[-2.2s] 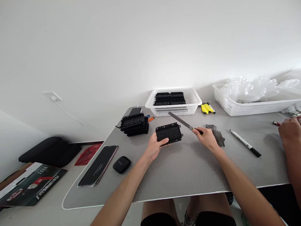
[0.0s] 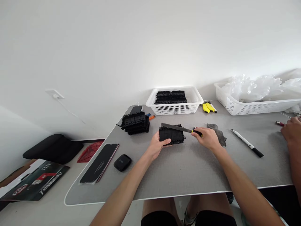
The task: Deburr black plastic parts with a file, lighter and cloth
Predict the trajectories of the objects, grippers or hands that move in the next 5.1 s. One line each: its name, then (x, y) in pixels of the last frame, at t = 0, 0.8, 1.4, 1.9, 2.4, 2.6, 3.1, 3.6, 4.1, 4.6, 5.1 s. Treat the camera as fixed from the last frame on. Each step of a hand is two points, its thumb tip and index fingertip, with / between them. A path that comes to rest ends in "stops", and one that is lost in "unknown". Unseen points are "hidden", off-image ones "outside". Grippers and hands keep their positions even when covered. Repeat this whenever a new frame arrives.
black plastic plate: (171, 135) (170, 134) (174, 135) (176, 145) (171, 141) (170, 140) (169, 139) (168, 139) (167, 137) (171, 138) (174, 140)
metal file with black and yellow handle: (183, 129) (190, 125) (191, 122) (189, 122) (175, 132) (181, 129) (180, 129) (177, 130) (182, 127) (184, 125) (187, 124)
left hand: (172, 139)/(169, 132) (172, 138)/(168, 131) (171, 135)/(166, 132) (177, 141)/(175, 137) (170, 136)/(169, 134) (168, 135)/(167, 134) (167, 134)/(165, 133) (167, 134)/(165, 133) (166, 134)/(164, 132) (167, 142)/(170, 142) (171, 142)/(168, 135)
right hand: (192, 133)/(193, 133) (196, 129)/(197, 133) (184, 135)/(190, 133) (184, 134)/(188, 134) (183, 138)/(183, 142) (187, 135)/(187, 138) (186, 135)/(186, 141) (185, 136)/(186, 141) (188, 133)/(189, 139) (183, 134)/(184, 137) (182, 140)/(187, 136)

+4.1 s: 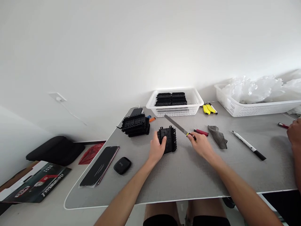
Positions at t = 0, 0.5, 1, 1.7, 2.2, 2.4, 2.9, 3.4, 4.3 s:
black plastic plate: (167, 140) (171, 141) (174, 143) (181, 132) (176, 134) (175, 135) (176, 132) (171, 131) (167, 128)
metal file with black and yellow handle: (182, 130) (184, 128) (187, 127) (199, 124) (200, 123) (198, 124) (199, 124) (182, 130) (180, 138)
left hand: (165, 136)/(164, 135) (167, 145)/(169, 145) (171, 145)/(168, 138) (177, 143)/(178, 137) (164, 133)/(167, 130) (166, 134)/(168, 132) (169, 137)/(166, 126) (166, 135)/(159, 125) (162, 133)/(154, 124)
right hand: (188, 136)/(189, 141) (183, 136)/(184, 140) (182, 143)/(187, 139) (188, 136)/(195, 133) (189, 133)/(196, 133) (187, 135)/(194, 134) (188, 134)/(194, 133) (187, 136)/(190, 142) (187, 141)/(190, 147)

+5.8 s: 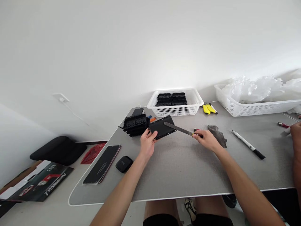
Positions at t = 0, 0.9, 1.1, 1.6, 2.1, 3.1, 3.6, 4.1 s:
black plastic plate: (162, 127) (169, 131) (170, 134) (169, 133) (164, 131) (174, 138) (168, 137) (163, 137)
metal file with black and yellow handle: (185, 131) (184, 137) (184, 138) (187, 138) (189, 133) (190, 125) (184, 126) (180, 139)
left hand: (158, 131)/(155, 126) (162, 135)/(161, 130) (163, 136)/(163, 132) (163, 135)/(162, 132) (162, 133)/(157, 128) (177, 143)/(174, 141) (164, 135)/(161, 135) (160, 134)/(156, 134)
right hand: (193, 135)/(194, 139) (192, 139)/(195, 142) (193, 140)/(196, 145) (195, 140)/(202, 145) (197, 137)/(200, 143) (183, 138)/(187, 139) (181, 143)/(182, 138) (187, 141)/(190, 145)

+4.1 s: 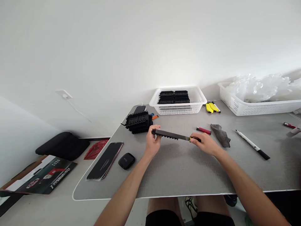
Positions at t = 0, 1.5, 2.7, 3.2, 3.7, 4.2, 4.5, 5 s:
black plastic plate: (166, 135) (166, 135) (180, 131) (169, 131) (166, 132) (164, 132) (165, 132) (159, 128)
metal file with black and yellow handle: (182, 137) (187, 136) (196, 122) (194, 121) (184, 136) (184, 136) (184, 136) (189, 130)
left hand: (163, 132)/(159, 132) (160, 134)/(157, 133) (169, 138)/(171, 124) (163, 130)/(160, 124) (161, 129)/(160, 129) (159, 129)/(157, 129) (160, 130)/(158, 130) (154, 127)/(152, 129)
right hand: (190, 140)/(193, 144) (194, 138)/(198, 143) (188, 135)/(194, 134) (196, 127)/(193, 132) (190, 138)/(194, 146) (191, 139)/(194, 146) (191, 139)/(194, 146) (197, 133)/(195, 141)

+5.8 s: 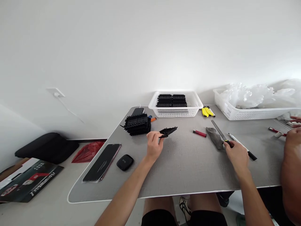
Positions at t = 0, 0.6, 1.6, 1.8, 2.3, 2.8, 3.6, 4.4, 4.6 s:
black plastic plate: (167, 132) (171, 135) (176, 131) (176, 132) (172, 129) (171, 131) stops
gray abrasive cloth: (215, 138) (215, 138) (215, 138) (215, 138) (215, 138) (210, 131) (202, 128) (245, 132) (237, 132)
white marker with black cap: (243, 146) (243, 146) (243, 146) (243, 146) (243, 146) (243, 146) (243, 146) (241, 132) (233, 132)
left hand: (164, 136)/(163, 137) (169, 143)/(173, 145) (178, 149)/(176, 135) (176, 143)/(164, 126) (172, 130)/(170, 126) (171, 133)/(168, 128) stops
right hand: (226, 143)/(228, 144) (228, 147)/(230, 148) (186, 135)/(187, 127) (185, 136)/(186, 128) (201, 129)/(201, 128) (214, 135)/(212, 131) (206, 128)/(204, 125) (241, 132)/(245, 130) (235, 134)/(235, 132)

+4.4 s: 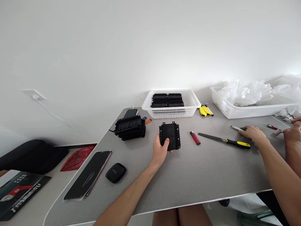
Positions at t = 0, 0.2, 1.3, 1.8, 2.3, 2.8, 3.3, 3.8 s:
black plastic plate: (170, 136) (169, 136) (167, 135) (167, 135) (168, 136) (168, 136) (168, 136) (163, 135)
gray abrasive cloth: (245, 130) (237, 130) (228, 143) (222, 130) (236, 142) (215, 139) (188, 125) (176, 136)
white marker with black cap: (240, 130) (232, 130) (223, 141) (229, 142) (234, 143) (214, 141) (216, 147) (216, 147)
left hand: (169, 137)/(167, 132) (169, 137)/(167, 132) (167, 137)/(165, 132) (167, 137)/(164, 131) (167, 138)/(165, 132) (167, 138)/(165, 132) (169, 137)/(166, 133) (165, 136)/(160, 133)
right hand: (240, 130)/(244, 128) (234, 133)/(234, 130) (219, 141)/(227, 144) (225, 128)/(224, 122) (231, 142)/(235, 142) (211, 141)/(215, 140) (186, 126)/(182, 121) (176, 143)/(170, 134)

